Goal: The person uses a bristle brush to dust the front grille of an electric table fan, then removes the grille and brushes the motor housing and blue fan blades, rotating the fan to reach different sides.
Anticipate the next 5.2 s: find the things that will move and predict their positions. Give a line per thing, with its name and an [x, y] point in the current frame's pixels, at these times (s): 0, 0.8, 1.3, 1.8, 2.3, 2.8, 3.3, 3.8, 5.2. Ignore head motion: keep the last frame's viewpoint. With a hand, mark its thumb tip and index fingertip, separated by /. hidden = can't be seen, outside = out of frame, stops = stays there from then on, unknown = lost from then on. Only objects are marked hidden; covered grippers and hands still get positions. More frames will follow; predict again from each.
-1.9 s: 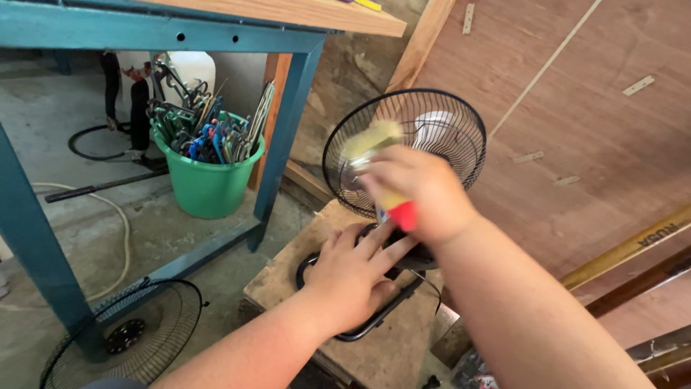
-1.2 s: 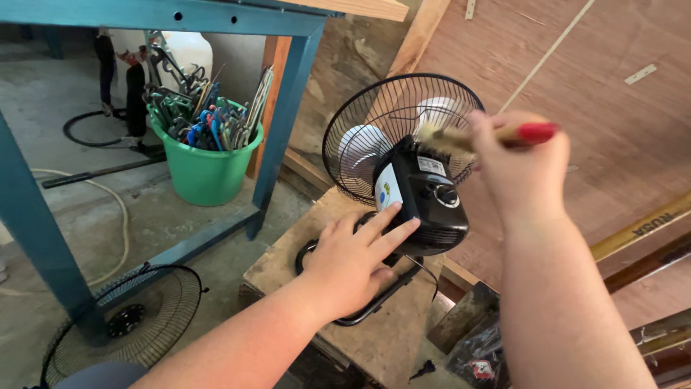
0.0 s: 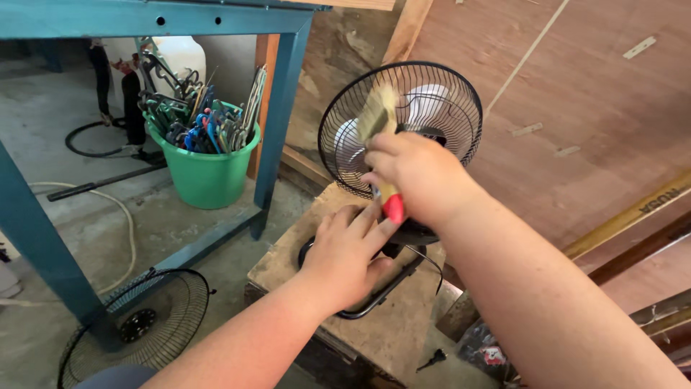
black table fan with blue blades: [402, 173] [402, 173] [402, 173] [402, 173] [402, 173] [382, 167] [389, 173] [386, 183] [394, 181]
wooden bristle brush with red tip: [383, 153] [364, 163] [481, 144] [488, 189] [522, 270] [541, 277] [545, 279] [565, 305] [494, 178]
left hand: [385, 267]/[401, 214] [388, 266]/[400, 222] [385, 266]/[409, 214] [388, 271]/[393, 216] [425, 252]/[394, 229] [406, 235]/[390, 225] [389, 250]/[377, 226] [376, 263]/[361, 230] [382, 226]/[347, 165]
right hand: [367, 178]/[370, 164] [351, 190]/[357, 182] [474, 135]/[481, 132] [488, 197]/[489, 185] [538, 263]/[524, 261] [555, 269]/[538, 268] [569, 279]/[554, 276] [583, 340]/[572, 304] [481, 155]/[494, 175]

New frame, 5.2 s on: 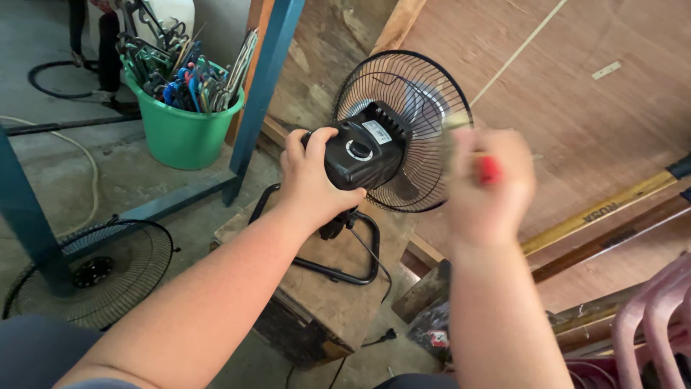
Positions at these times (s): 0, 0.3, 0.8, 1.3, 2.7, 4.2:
wooden bristle brush with red tip: [466, 153] [401, 164] [431, 117] [490, 66] [493, 218] [458, 228]
right hand: [458, 131]/[466, 150] [383, 173]/[380, 169] [419, 125]/[413, 119] [469, 65]/[483, 73] [474, 215]/[478, 218] [435, 223]/[442, 228]

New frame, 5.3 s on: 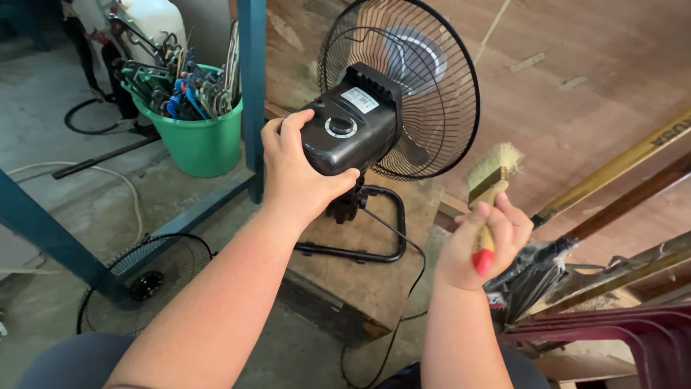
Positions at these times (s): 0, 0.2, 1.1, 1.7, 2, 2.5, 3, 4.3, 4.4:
wooden bristle brush with red tip: [488, 205] [453, 195] [436, 207] [408, 201] [386, 195] [458, 222] [380, 206] [432, 226] [388, 219]
right hand: [474, 207]/[477, 210] [430, 198]/[434, 201] [429, 215]/[431, 217] [383, 204]/[387, 206] [370, 200]/[373, 206] [450, 224]/[444, 228] [364, 214]/[365, 219] [416, 237]/[415, 236] [381, 232]/[382, 231]

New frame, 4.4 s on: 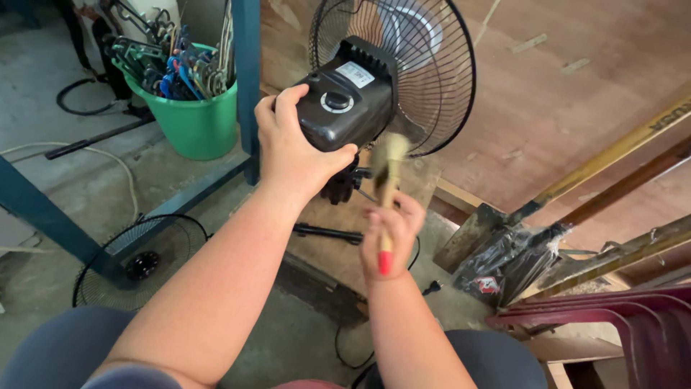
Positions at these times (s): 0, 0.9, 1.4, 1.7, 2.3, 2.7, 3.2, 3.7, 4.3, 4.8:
black table fan with blue blades: [363, 102] [363, 102] [360, 105] [366, 110] [394, 122] [393, 117] [402, 121] stops
wooden bristle brush with red tip: [387, 200] [493, 198] [501, 208] [511, 210] [517, 210] [512, 206] [473, 229] [435, 214] [438, 216] [431, 213]
left hand: [348, 150]/[301, 87] [374, 184]/[326, 163] [361, 163]/[332, 153] [356, 168]/[334, 155] [355, 175]/[355, 144] [350, 177]/[363, 161] [314, 143]/[301, 128] [396, 228]/[380, 177] [384, 219]/[332, 175] [338, 201]/[336, 173]
right hand: [379, 213]/[380, 212] [489, 198]/[491, 199] [498, 208]/[500, 209] [511, 210]/[514, 210] [518, 210]/[517, 211] [514, 210]/[512, 212] [467, 240]/[477, 234] [414, 228]/[424, 223] [422, 228]/[432, 225] [404, 233]/[416, 226]

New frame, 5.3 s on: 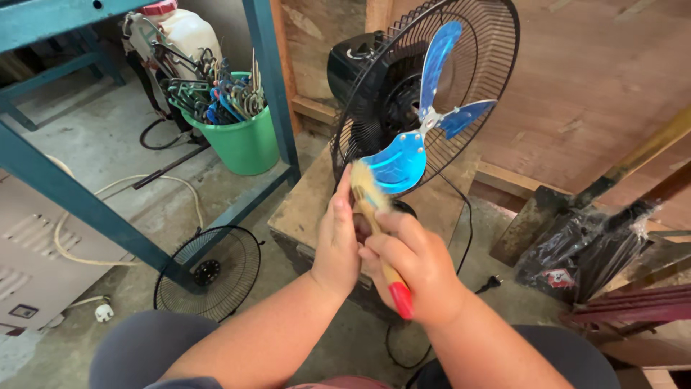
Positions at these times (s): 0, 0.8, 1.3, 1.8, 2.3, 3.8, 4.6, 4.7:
wooden bristle brush with red tip: [378, 232] [382, 233] [461, 182] [479, 182] [507, 169] [537, 168] [527, 150] [548, 146]
right hand: [380, 252]/[379, 242] [377, 246]/[379, 238] [452, 184]/[457, 185] [493, 199]/[483, 187] [542, 189]/[523, 178] [578, 193]/[540, 183] [575, 172]/[545, 157] [598, 178]/[564, 159]

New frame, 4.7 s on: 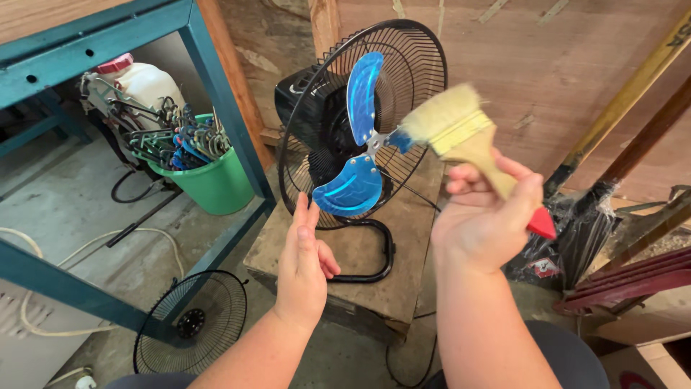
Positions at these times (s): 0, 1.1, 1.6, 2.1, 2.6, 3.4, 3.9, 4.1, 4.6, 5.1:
wooden bristle brush with red tip: [480, 157] [379, 209] [341, 255] [381, 214] [362, 225] [399, 231] [395, 186] [427, 177] [420, 165] [383, 164]
right hand: [528, 181]/[497, 166] [358, 230]/[371, 222] [328, 273]/[341, 255] [352, 235]/[363, 227] [346, 254]/[353, 241] [383, 224]/[393, 221] [386, 214]/[396, 203] [406, 183]/[416, 177] [414, 172]/[414, 165] [383, 193]/[386, 186]

